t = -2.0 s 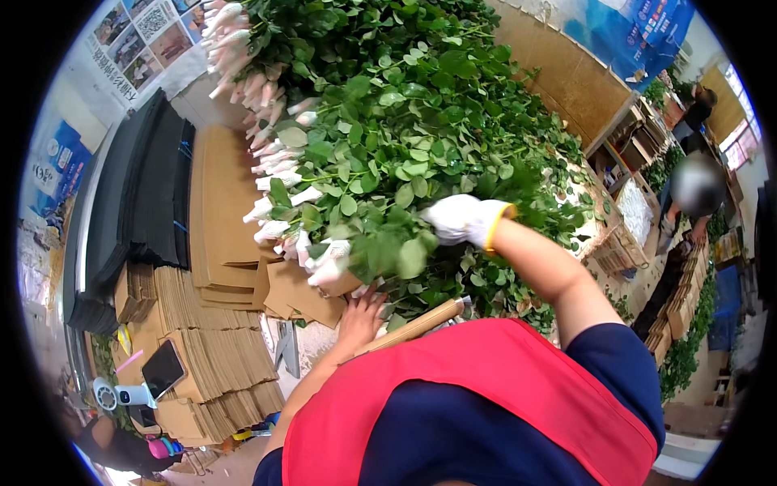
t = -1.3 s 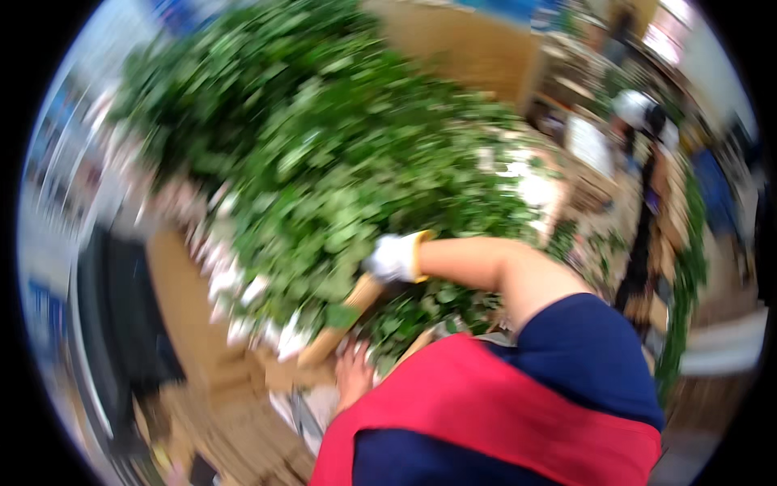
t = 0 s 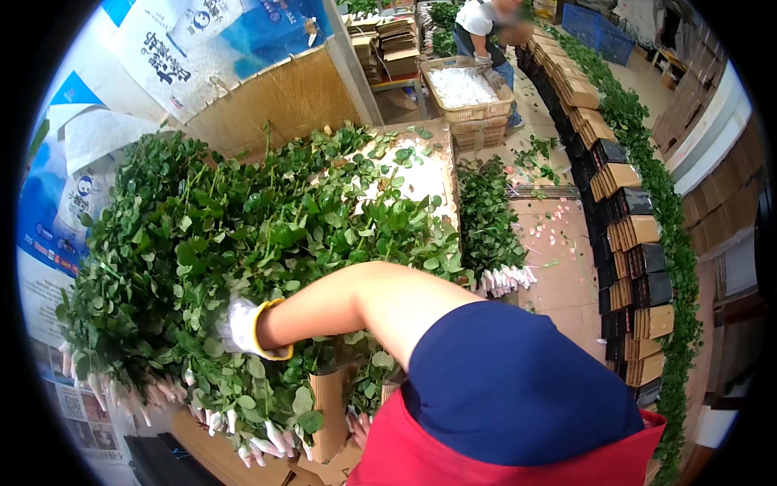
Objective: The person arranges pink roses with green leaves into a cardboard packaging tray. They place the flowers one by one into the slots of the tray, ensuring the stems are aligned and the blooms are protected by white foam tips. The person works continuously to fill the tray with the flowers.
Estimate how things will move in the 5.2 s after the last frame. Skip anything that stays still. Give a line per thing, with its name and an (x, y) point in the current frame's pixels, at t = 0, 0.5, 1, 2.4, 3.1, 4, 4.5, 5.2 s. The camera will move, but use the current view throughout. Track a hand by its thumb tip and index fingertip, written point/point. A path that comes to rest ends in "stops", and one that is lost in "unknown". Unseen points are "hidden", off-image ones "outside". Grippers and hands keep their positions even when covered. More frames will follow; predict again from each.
right hand: (261, 344)/(243, 340) (310, 333)/(290, 336) (345, 348)/(316, 343) (600, 298)/(592, 272) (648, 262)/(647, 252) (615, 148)/(613, 151) (631, 150)/(631, 155) (614, 124)/(614, 130)

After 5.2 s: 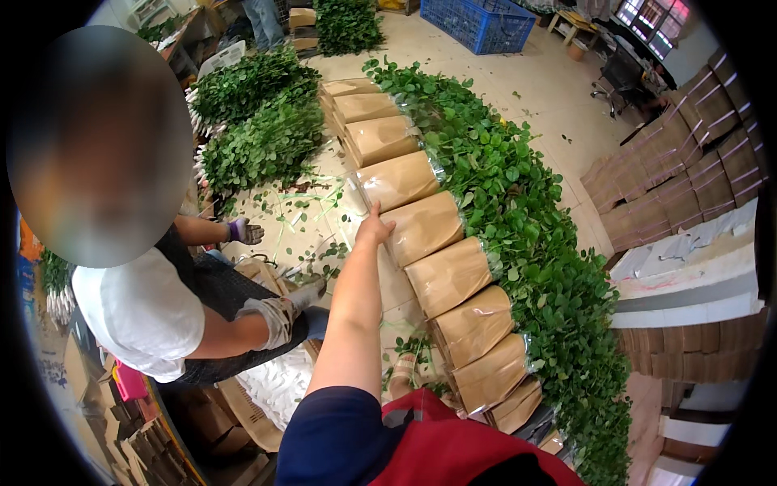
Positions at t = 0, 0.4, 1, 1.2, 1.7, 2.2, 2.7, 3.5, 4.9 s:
left hand: (393, 225)/(374, 198) (404, 386)/(396, 367) (396, 442)/(392, 434) (404, 442)/(400, 431) (404, 439)/(400, 429) (413, 437)/(410, 430) (403, 462)/(401, 452) outside unknown
right hand: (538, 404)/(537, 399) (540, 429)/(537, 424) (542, 442)/(543, 436) (543, 449)/(544, 441) (542, 456)/(544, 446) (536, 460)/(538, 448) (549, 461)/(551, 446) (484, 481)/(487, 472) unknown

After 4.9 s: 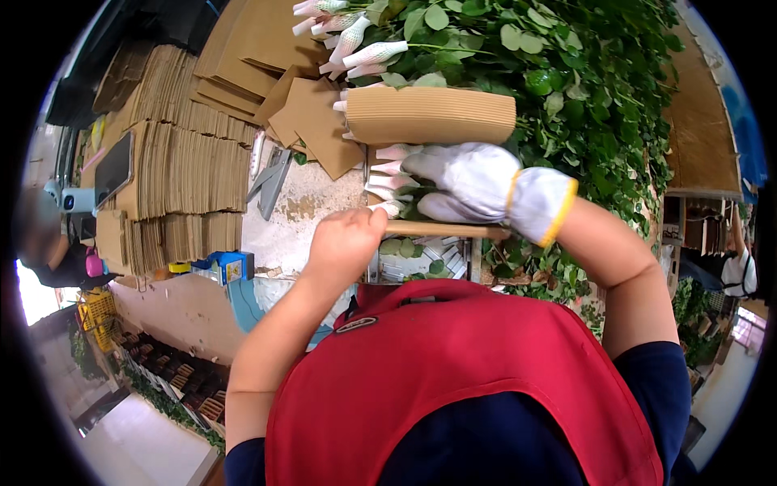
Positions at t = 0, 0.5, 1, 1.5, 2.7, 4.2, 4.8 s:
bunch of pink roses: (396, 182) (406, 188) (408, 193) (408, 192) (399, 192) (393, 188) (400, 194)
left hand: (375, 229)/(368, 226) (394, 209)/(397, 187) (400, 208)/(411, 189) (400, 198)/(403, 182) (398, 210)/(404, 184) (357, 213)/(355, 184) (395, 232)/(400, 204)
right hand: (438, 204)/(417, 169) (428, 203)/(405, 166) (437, 163)/(429, 144) (442, 193)/(439, 169) (434, 181)/(418, 155) (420, 208)/(391, 158) (418, 194)/(411, 179)

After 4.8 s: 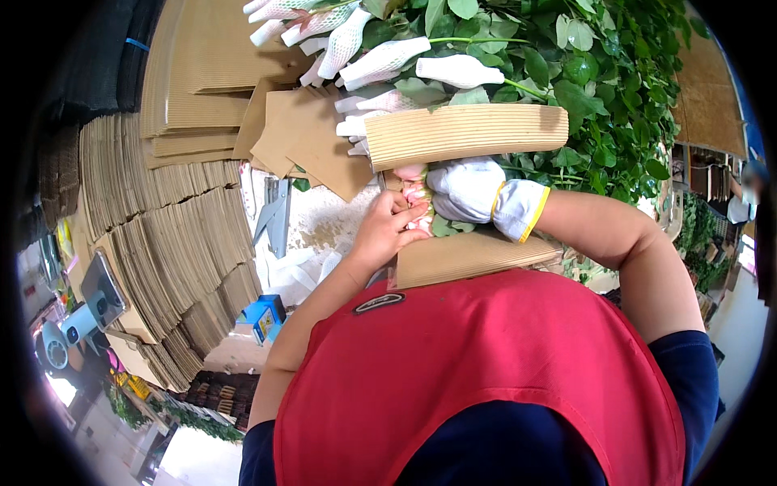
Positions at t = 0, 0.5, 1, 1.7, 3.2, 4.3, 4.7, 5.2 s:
single rose with white foam net: (464, 72) (464, 72) (464, 72) (448, 237) (436, 196) hidden hidden hidden
left hand: (423, 241)/(422, 210) (422, 238)/(423, 210) (417, 212)/(424, 187) (418, 202)/(422, 173) (415, 193)/(422, 177) (415, 200)/(411, 172) (417, 203)/(414, 172) (405, 200)/(402, 169)
right hand: (438, 195)/(427, 179) (438, 196)/(428, 182) (434, 176)/(433, 161) (489, 229)/(473, 212) (462, 183)/(458, 169) (452, 198)/(451, 181) (428, 188)/(435, 174) (434, 207)/(442, 199)

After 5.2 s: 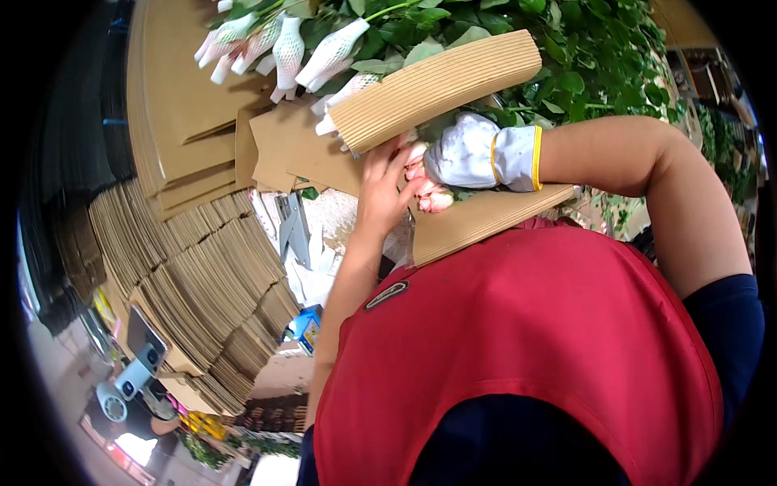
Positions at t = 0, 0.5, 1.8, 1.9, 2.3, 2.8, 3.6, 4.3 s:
bunch of pink roses: (427, 182) (425, 180) (432, 186) (429, 183) (427, 164) (440, 167) (449, 182) hidden
large corrugated cardboard sheet: (200, 87) (200, 87) (200, 87) (200, 87) (200, 87) (163, 61) (420, 7) (422, 14)
left hand: (413, 180)/(400, 151) (432, 194)/(421, 167) (435, 191)/(419, 169) (435, 190)/(419, 168) (438, 182)/(424, 161) (438, 181)/(429, 160) (436, 182)/(416, 169) (450, 193)/(429, 136)
right hand: (443, 178)/(449, 169) (455, 177)/(459, 169) (416, 154)/(408, 142) (423, 166)/(416, 151) (386, 129)/(372, 110) (170, 119)/(180, 103) (448, 165)/(408, 147) (464, 191)/(415, 181)

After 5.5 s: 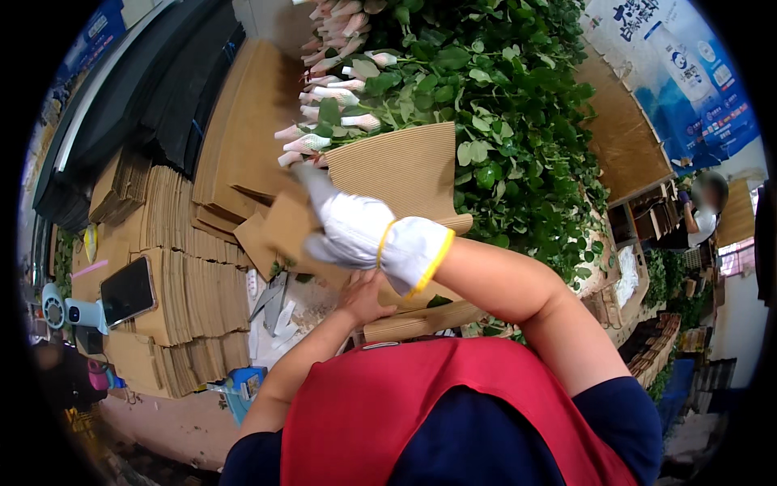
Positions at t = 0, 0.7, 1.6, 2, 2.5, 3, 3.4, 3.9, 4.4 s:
large corrugated cardboard sheet: (401, 188) (396, 211) (385, 218) (388, 211) (389, 202) (389, 202) (389, 202) (386, 201) (385, 227)
small cardboard piece: (291, 228) (409, 276) (393, 297) (396, 303) hidden hidden hidden hidden hidden
bunch of leafy roses in foam nets: hidden hidden hidden hidden hidden (451, 118) (442, 113) (463, 51) (467, 132)
left hand: (398, 309)/(387, 271) (391, 313)/(383, 262) (371, 318)/(369, 324) (381, 316)/(379, 270) (380, 318)/(386, 269) (382, 311)/(386, 274) (392, 292)/(398, 266) (396, 242)/(379, 207) (379, 294)/(380, 288)
right hand: (321, 243)/(314, 177) (411, 262)/(409, 270) (385, 275)/(400, 261) (380, 275)/(395, 270) (414, 303)/(409, 298) (469, 154)/(471, 139) (468, 148)/(470, 132) (518, 99)/(528, 86) (526, 144)/(529, 131)

